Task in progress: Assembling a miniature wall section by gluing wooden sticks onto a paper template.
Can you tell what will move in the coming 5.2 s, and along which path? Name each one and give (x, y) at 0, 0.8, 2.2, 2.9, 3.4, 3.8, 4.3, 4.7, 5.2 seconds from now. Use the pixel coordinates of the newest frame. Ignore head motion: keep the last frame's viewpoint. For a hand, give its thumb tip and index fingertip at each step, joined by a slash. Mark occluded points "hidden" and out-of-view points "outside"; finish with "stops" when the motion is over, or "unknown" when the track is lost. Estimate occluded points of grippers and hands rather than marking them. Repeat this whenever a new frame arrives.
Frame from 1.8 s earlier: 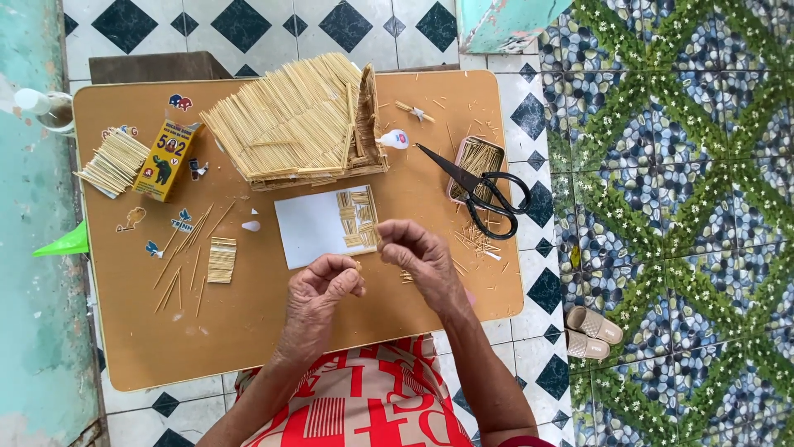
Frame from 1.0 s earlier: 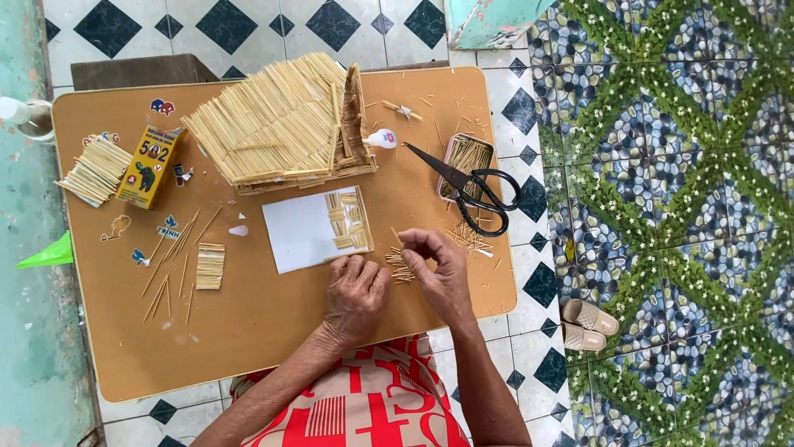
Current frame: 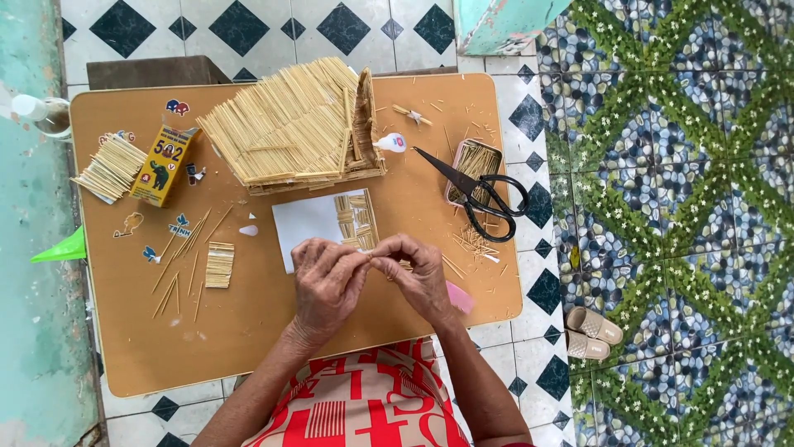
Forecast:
thin wooden toothpick: (368, 255) (375, 222) stops
left hand: (369, 259)/(366, 260) (362, 261)/(322, 208) (350, 258)/(317, 207) (353, 265)/(323, 221) (351, 274)/(328, 239) stops
right hand: (369, 259)/(373, 253) (378, 216)/(384, 217) (373, 221)/(381, 225) (381, 214)/(388, 215) (376, 217)/(381, 217) stops

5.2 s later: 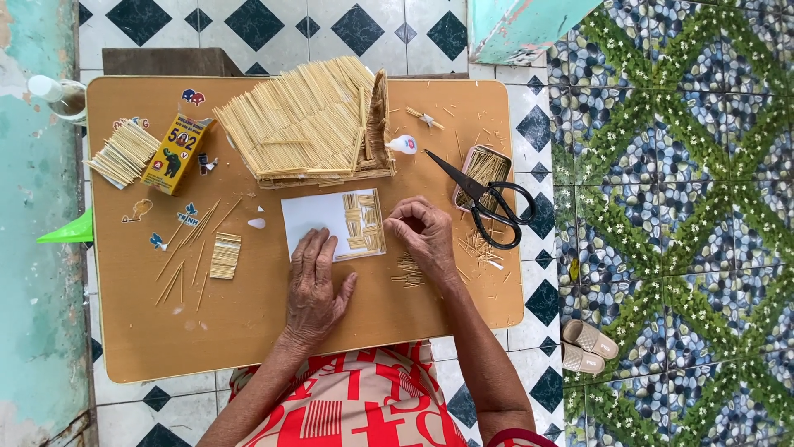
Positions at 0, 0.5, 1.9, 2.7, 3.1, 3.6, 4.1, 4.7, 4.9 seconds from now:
thin wooden toothpick: (378, 223) (378, 218) (380, 207) stops
right hand: (385, 219)/(390, 219) (384, 212)/(391, 213) (388, 199)/(394, 202) stops

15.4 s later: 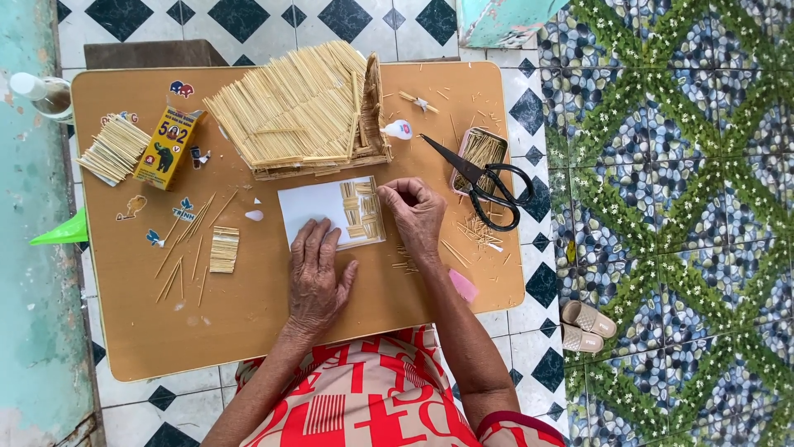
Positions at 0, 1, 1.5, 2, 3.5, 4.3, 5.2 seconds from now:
thin wooden toothpick: (371, 192) (372, 192) (373, 193) (379, 196) (375, 209) stops
right hand: (377, 186)/(384, 189) (379, 186)/(385, 189) (379, 187)/(386, 190) (385, 192)/(390, 192) (378, 204)/(385, 202) stops

